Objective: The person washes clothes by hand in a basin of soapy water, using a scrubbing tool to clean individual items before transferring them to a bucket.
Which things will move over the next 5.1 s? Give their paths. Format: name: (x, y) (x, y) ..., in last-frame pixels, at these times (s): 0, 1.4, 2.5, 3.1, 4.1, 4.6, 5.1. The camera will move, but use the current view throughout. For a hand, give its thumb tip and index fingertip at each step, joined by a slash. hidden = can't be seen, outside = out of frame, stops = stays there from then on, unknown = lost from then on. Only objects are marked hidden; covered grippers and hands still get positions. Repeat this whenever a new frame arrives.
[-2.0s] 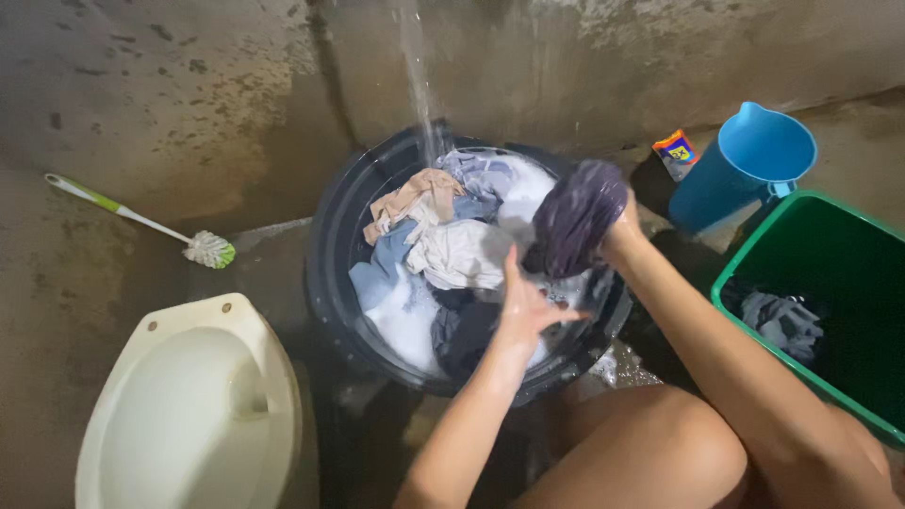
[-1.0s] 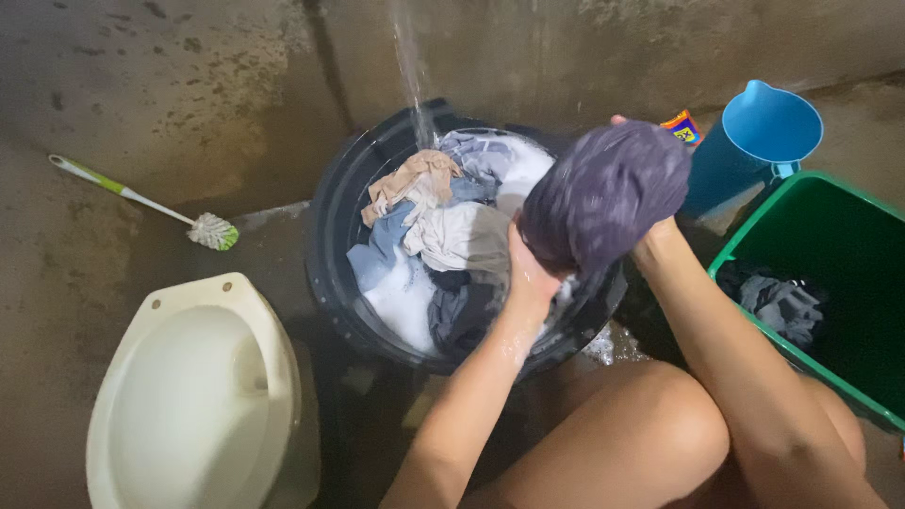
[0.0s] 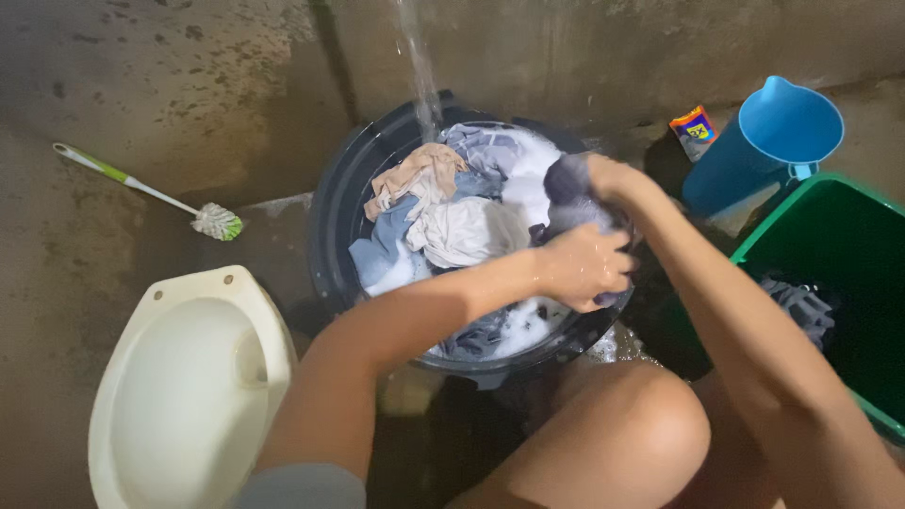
dark purple garment: (580, 212) (800, 278) stops
white and red printed jersey: hidden hidden hidden (595, 181) (555, 222) (590, 180) hidden
left hand: (599, 299)/(599, 284) (749, 217)/(759, 214) (578, 195)/(582, 200) (525, 144)/(520, 156) (538, 270)/(539, 245) (577, 155)/(588, 150) (546, 194)/(546, 196)
right hand: (578, 189)/(580, 185) (868, 233)/(859, 230) (595, 201)/(579, 221) (617, 162)/(602, 173) (555, 280)/(558, 258) (566, 216)/(546, 225) (588, 211)/(570, 217)

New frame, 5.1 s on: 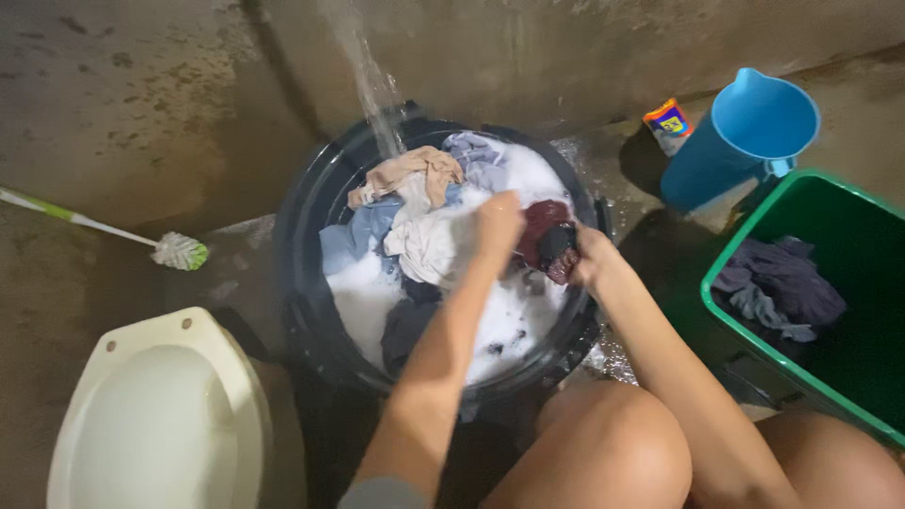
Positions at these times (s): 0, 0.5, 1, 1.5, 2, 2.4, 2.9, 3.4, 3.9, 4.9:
maroon underwear with black waistband: (547, 239) (536, 237) (549, 202) (515, 225) (493, 224) (503, 218) (523, 248) (530, 270) (556, 194) (518, 220)
left hand: (521, 204)/(520, 205) (526, 200)/(517, 188) (524, 150)/(542, 67) (434, 191)/(442, 167) (445, 167)/(443, 157) (451, 229)/(439, 208) (520, 293)/(533, 247) (504, 264)/(509, 243) (542, 171)/(530, 166) (516, 263)/(535, 209)
right hand: (566, 216)/(548, 224) (559, 221)/(541, 206) (542, 240)/(540, 219) (563, 176)/(534, 185) (573, 262)/(587, 237) (575, 231)/(575, 204) (550, 309)/(549, 296) (525, 266)/(516, 259) (596, 148)/(565, 162) (539, 259)/(540, 242)

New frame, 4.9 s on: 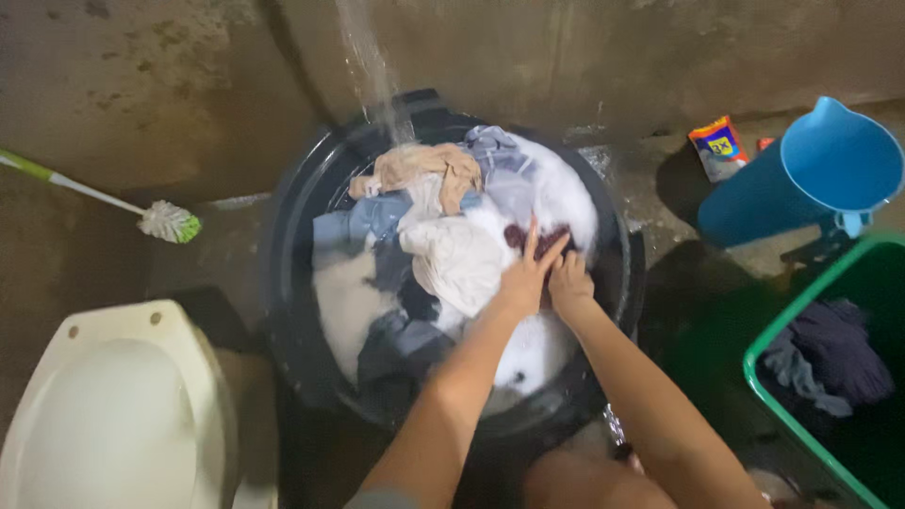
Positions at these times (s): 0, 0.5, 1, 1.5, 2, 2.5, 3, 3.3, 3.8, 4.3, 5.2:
maroon underwear with black waistband: (542, 240) (560, 255) (578, 246) (588, 334) (565, 278) (571, 308) (729, 301) (857, 341) (842, 421) stops
white and red printed jersey: (583, 263) (583, 263) (583, 263) (583, 263) (583, 263) (583, 263) (583, 263) (583, 263) (583, 263) (540, 270) (579, 289)
left hand: (533, 292)/(564, 235) (559, 306)/(539, 225) (572, 235)/(558, 194) (560, 297)/(584, 250) (532, 227)/(558, 228) (615, 371)/(610, 379) (704, 258)/(706, 251) (850, 347)/(839, 306) (760, 287)/(779, 274) (554, 327)/(537, 295) (550, 223)/(538, 224)
right hand: (558, 280)/(562, 261) (553, 263)/(550, 249) (636, 208)/(629, 219) (572, 247)/(597, 162) (610, 179)/(581, 186) (564, 271)/(563, 276) (735, 225)/(713, 235) (891, 304)/outside (855, 261)/(854, 261) (549, 267)/(548, 260) (600, 220)/(595, 227)

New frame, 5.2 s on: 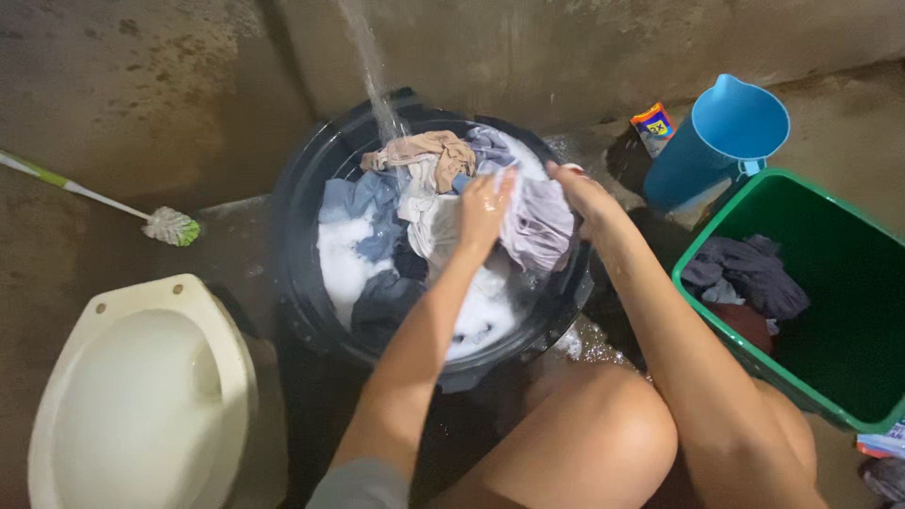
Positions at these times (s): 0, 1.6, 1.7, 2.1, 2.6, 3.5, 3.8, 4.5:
white and red printed jersey: (537, 219) (537, 245) (535, 234) (528, 204) (543, 218) (529, 213) (514, 254) (536, 214)
left hand: (512, 174)/(503, 178) (537, 261)/(512, 217) (535, 242)/(511, 203) (516, 157)/(528, 163) (514, 206)/(500, 199) (514, 164)/(530, 161) (523, 207)/(518, 178) (532, 208)/(505, 176)
right hand: (551, 176)/(549, 186) (544, 220)/(542, 214) (542, 178)/(537, 184) (562, 216)/(554, 211) (573, 169)/(561, 180) (535, 234)/(539, 220) (556, 183)/(547, 185) (548, 175)/(530, 186)

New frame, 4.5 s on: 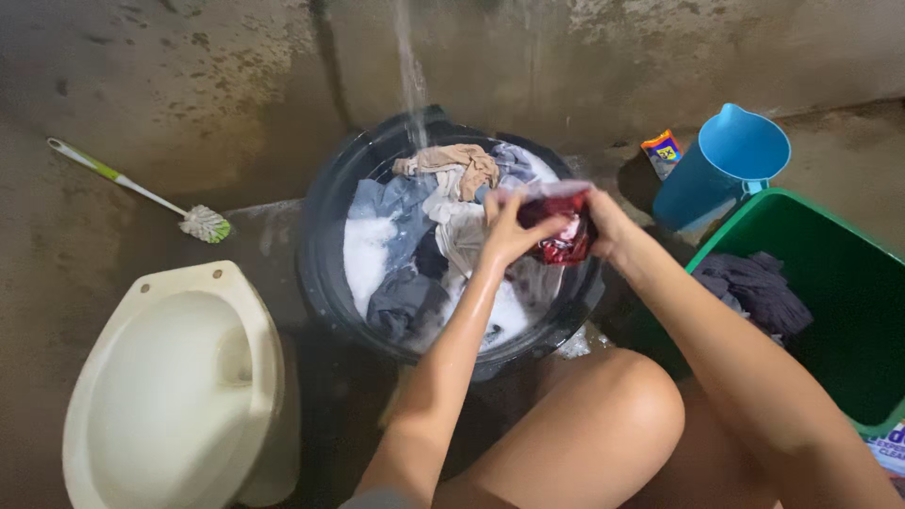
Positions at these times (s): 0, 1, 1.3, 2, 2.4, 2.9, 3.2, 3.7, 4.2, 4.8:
white and red printed jersey: (554, 223) (547, 225) (550, 224) (526, 234) (544, 225) (543, 248) (539, 247) (535, 247) (535, 261) (557, 224)
left hand: (551, 218)/(527, 188) (525, 189)/(528, 188) (514, 198)/(516, 196) (534, 193)/(555, 193) (527, 170)/(554, 174) (533, 181)/(531, 190) (532, 222)/(518, 210) (517, 291)/(512, 271) (529, 261)/(517, 256) (504, 197)/(529, 192)
right hand: (567, 189)/(549, 199) (569, 219)/(573, 231) (586, 193)/(572, 195) (558, 216)/(549, 191) (566, 175)/(553, 173) (590, 214)/(600, 209) (565, 229)/(594, 186) (540, 279)/(531, 253) (539, 286)/(530, 250) (568, 199)/(567, 192)

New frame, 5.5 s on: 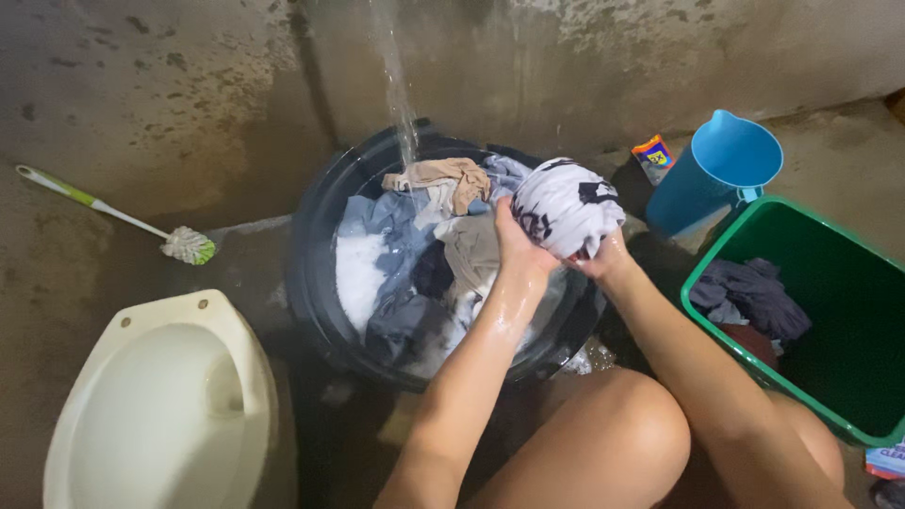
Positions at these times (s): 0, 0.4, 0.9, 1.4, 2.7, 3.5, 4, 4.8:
white and red printed jersey: (566, 208) (555, 216) (576, 206) (574, 257) (754, 315) stops
lavender-gray striped garment: (506, 174) (506, 174) (506, 174) (506, 174) (506, 174) (558, 243) (512, 240) (527, 256)
left hand: (508, 197)/(547, 183) (494, 226)/(546, 208) (570, 209)/(582, 205) (582, 263)/(585, 262) (563, 243)/(548, 200) (576, 217)/(571, 231) (456, 200)/(459, 208) (488, 326)/(486, 291)
right hand: (586, 196)/(565, 205) (549, 158)/(532, 146) (562, 185)/(557, 188) (552, 225)/(547, 229) (662, 205)/(670, 200) (546, 223)/(525, 245) (537, 198)/(560, 191) (526, 286)/(525, 267)

